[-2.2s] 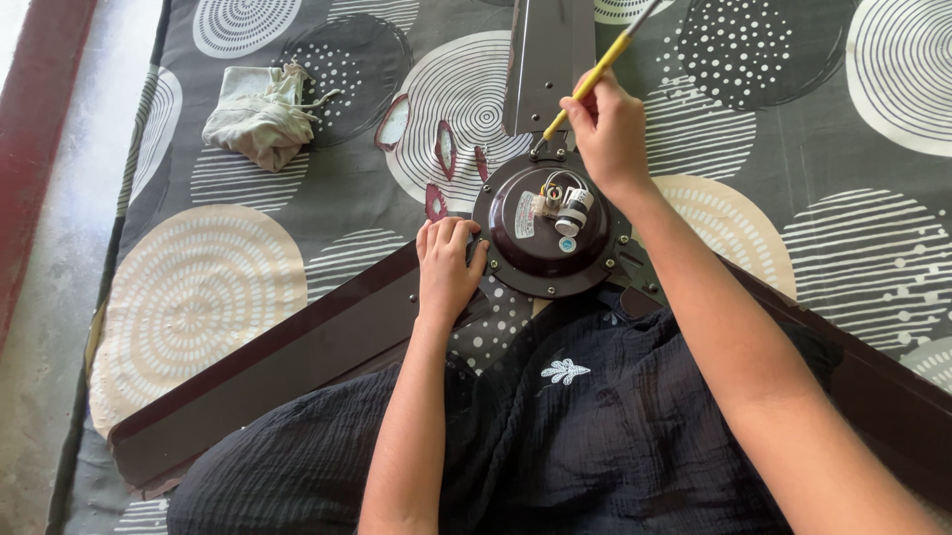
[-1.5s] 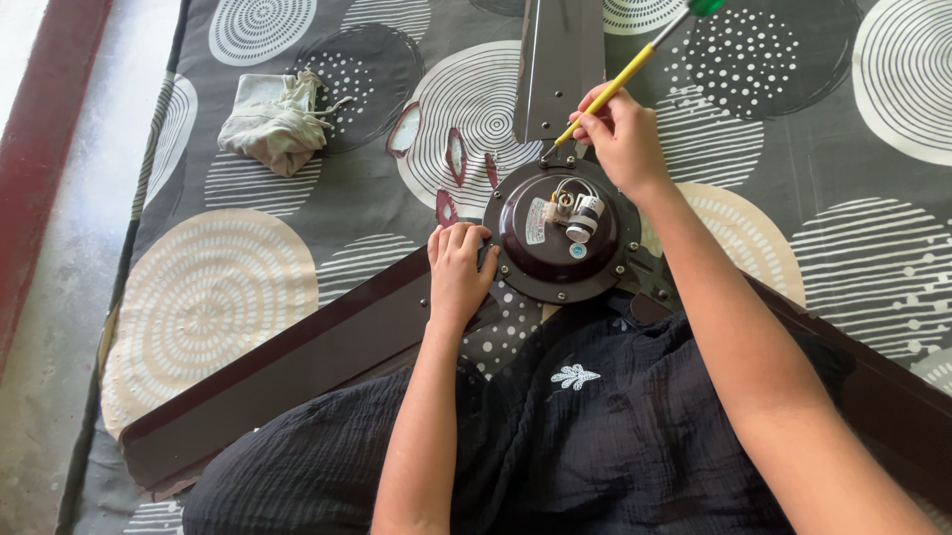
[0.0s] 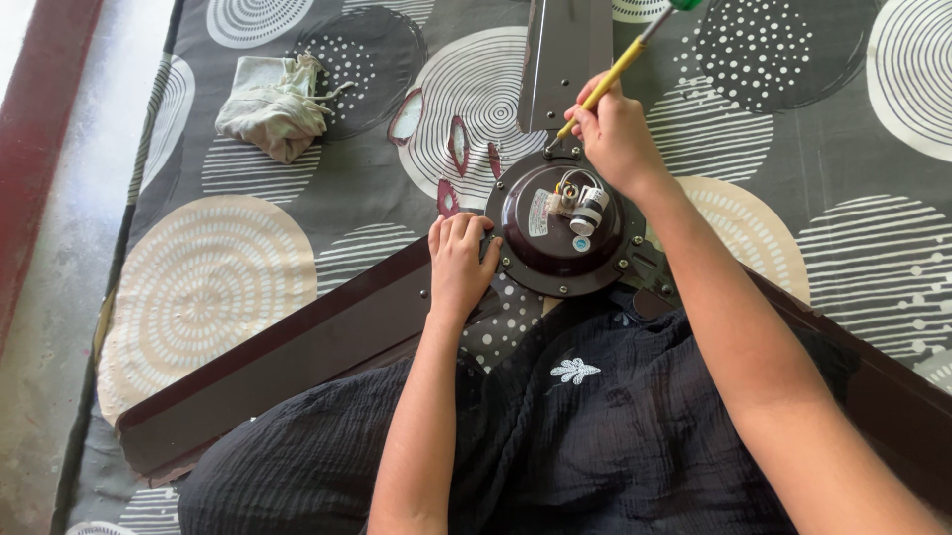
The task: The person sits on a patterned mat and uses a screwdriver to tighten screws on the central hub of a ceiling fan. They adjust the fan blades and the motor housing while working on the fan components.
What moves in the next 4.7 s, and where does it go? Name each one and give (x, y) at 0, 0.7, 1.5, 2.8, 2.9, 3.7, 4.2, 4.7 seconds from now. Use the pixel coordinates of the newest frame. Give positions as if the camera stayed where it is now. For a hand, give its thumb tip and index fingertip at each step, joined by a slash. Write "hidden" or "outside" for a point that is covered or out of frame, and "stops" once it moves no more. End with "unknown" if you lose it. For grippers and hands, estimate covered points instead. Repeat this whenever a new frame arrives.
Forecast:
long screwdriver with green handle and yellow shaft: (628, 56) (603, 54) (655, 51) (644, 46) (650, 46) (791, 73) (636, 83) outside
right hand: (577, 105)/(583, 97) (552, 105)/(573, 109) (580, 109)/(585, 90) (583, 107)/(580, 104) (583, 106)/(582, 103) (654, 128)/(651, 130) (582, 154)/(591, 147) (622, 178)/(613, 160)

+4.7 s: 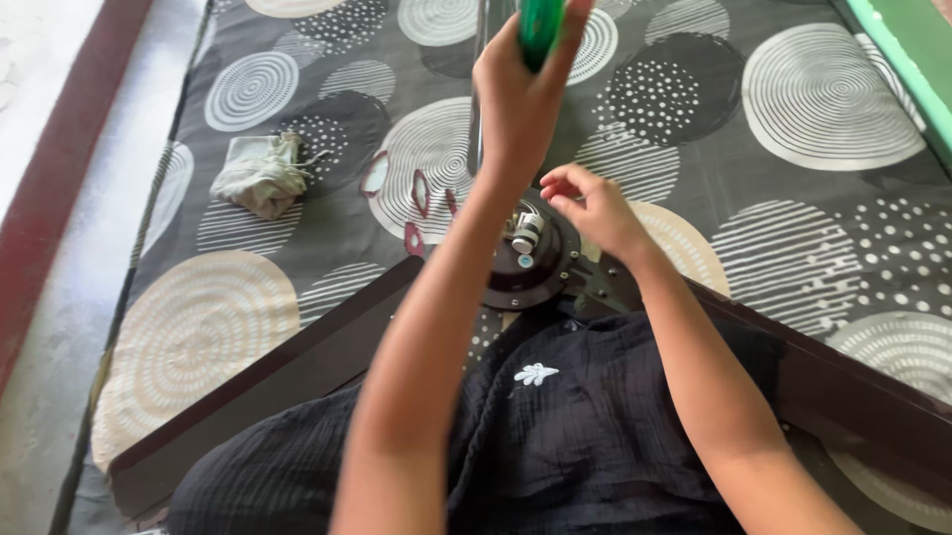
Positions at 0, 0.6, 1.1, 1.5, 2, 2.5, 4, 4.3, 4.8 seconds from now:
long screwdriver with green handle and yellow shaft: (535, 45) (459, 72) (460, 126) (440, 121) (509, 43) (510, 126) (519, 95) (512, 95) (521, 98)
left hand: (576, 16)/(554, 57) outside outside/(418, 39) outside/(398, 46) (533, 36)/(520, 40) (550, 99)/(540, 74) (548, 80)/(543, 79) (551, 90)/(526, 61) (566, 93)/(552, 115)
right hand: (552, 199)/(545, 186) (568, 196)/(562, 193) (566, 188)/(563, 177) (565, 183)/(568, 168) (623, 108)/(607, 99) outside/(475, 12) outside/(540, 18) outside/(512, 35) outside/(536, 35)

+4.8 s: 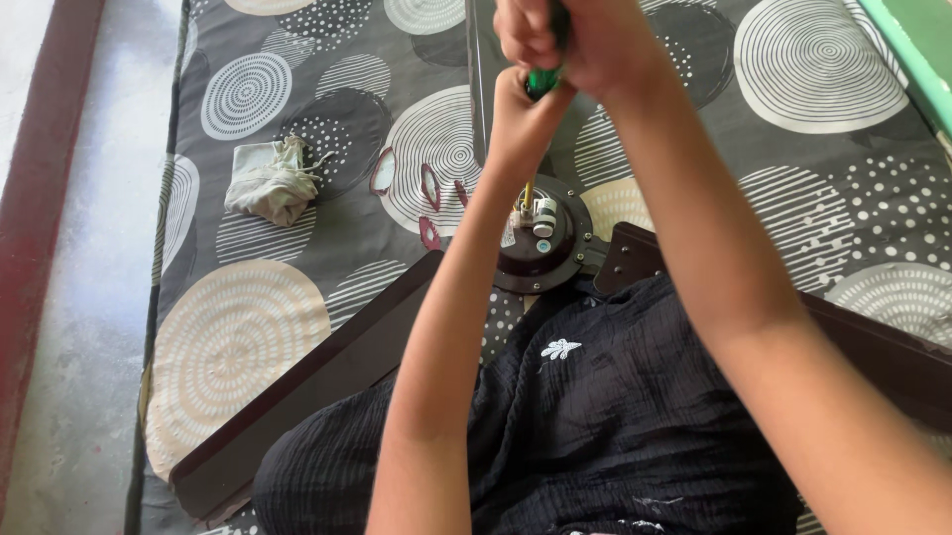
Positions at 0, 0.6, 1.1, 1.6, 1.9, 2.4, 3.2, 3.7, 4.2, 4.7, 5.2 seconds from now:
long screwdriver with green handle and yellow shaft: (538, 89) (543, 96) (543, 95) outside outside (745, 231) (664, 304) (599, 343) (577, 349) (550, 344) (532, 356)
left hand: (574, 77)/(563, 100) (562, 83)/(556, 90) (575, 83)/(568, 86) outside outside (526, 212)/(520, 205) (512, 214)/(510, 195) (513, 213)/(511, 203) (515, 215)/(511, 202) (528, 215)/(520, 222) (533, 221)/(528, 237)
right hand: outside/(555, 32) outside/(566, 32) outside/(531, 22) outside (553, 173)/(551, 158) (618, 187)/(603, 186) (562, 241)/(564, 226) (537, 252)/(542, 234) (535, 254)/(538, 233) (532, 258)/(536, 228) (535, 266)/(536, 238)

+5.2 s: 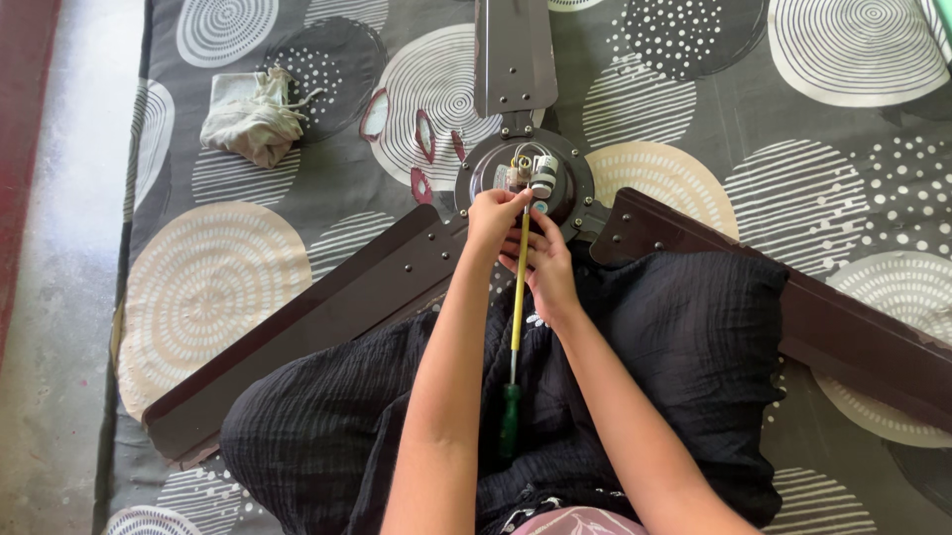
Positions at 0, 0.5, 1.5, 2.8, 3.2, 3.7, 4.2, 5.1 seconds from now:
long screwdriver with green handle and yellow shaft: (516, 334) (515, 326) (512, 321) stops
left hand: (527, 192)/(521, 209) (524, 195)/(518, 201) (501, 174)/(498, 169) (521, 188)/(517, 158) (511, 187)/(514, 157) (511, 175)/(514, 157) (511, 172)/(513, 156) (532, 183)/(517, 156)
right hand: (524, 241)/(528, 210) (523, 235)/(520, 212) (521, 231)/(506, 222) (521, 217)/(510, 231) stops

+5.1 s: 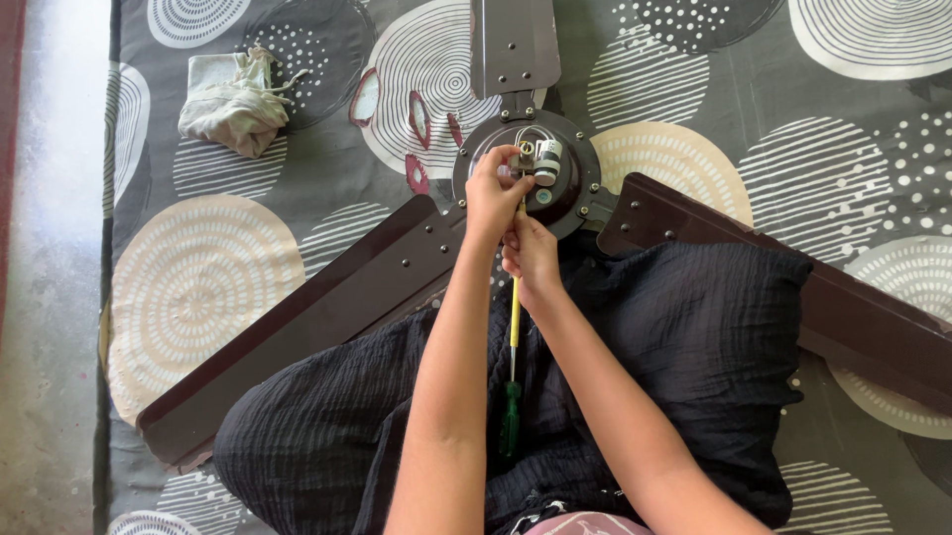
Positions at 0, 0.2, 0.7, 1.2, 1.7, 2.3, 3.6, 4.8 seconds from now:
long screwdriver with green handle and yellow shaft: (515, 324) (520, 321) (513, 325) (521, 350) (512, 327) (515, 328) (515, 323) (520, 321)
left hand: (534, 180)/(517, 151) (536, 180)/(516, 170) (527, 187)/(531, 194) (536, 198)/(522, 204) (527, 192)/(531, 198) (526, 199)/(517, 204) (522, 201)/(526, 203) (530, 202)/(517, 208)
right hand: (522, 212)/(511, 230) (519, 211)/(510, 227) (522, 242)/(505, 256) (510, 258)/(509, 249) (518, 265)/(509, 266) (511, 263)/(516, 267) (526, 239)/(516, 246) (512, 243)/(522, 254)

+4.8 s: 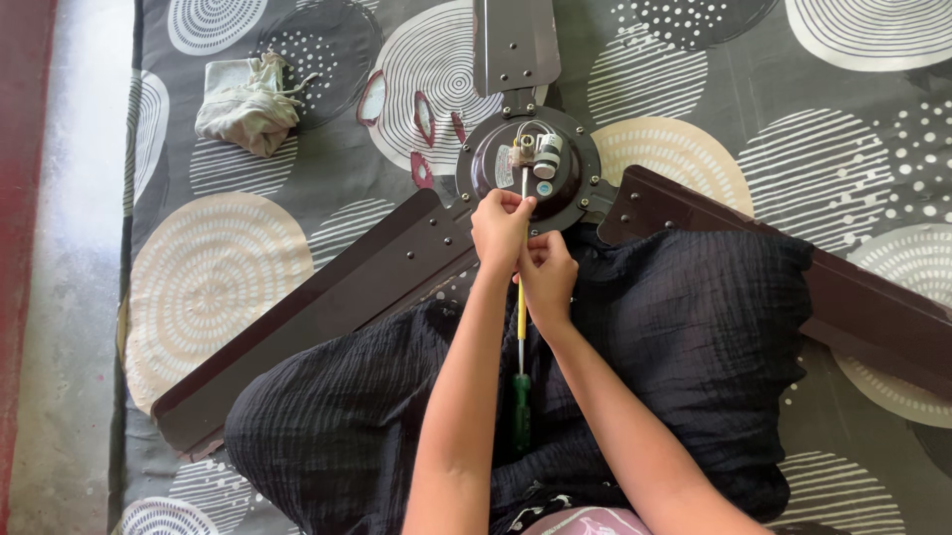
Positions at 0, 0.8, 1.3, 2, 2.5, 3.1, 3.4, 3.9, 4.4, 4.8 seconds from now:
left hand: (532, 198)/(519, 204) (534, 199)/(518, 204) (529, 195)/(523, 201) (517, 191)/(527, 194) (520, 193)/(528, 196) (521, 194)/(530, 198) (521, 194)/(530, 198) (523, 186)/(527, 192) (524, 180)/(527, 183) (527, 181)/(532, 185)
right hand: (514, 237)/(523, 249) (520, 236)/(525, 247) (512, 236)/(527, 244) (513, 238)/(526, 237) (515, 237)/(527, 238) (515, 238)/(527, 238) (514, 238)/(526, 238) (519, 226)/(525, 231) (526, 220)/(521, 226) (524, 215)/(526, 222)

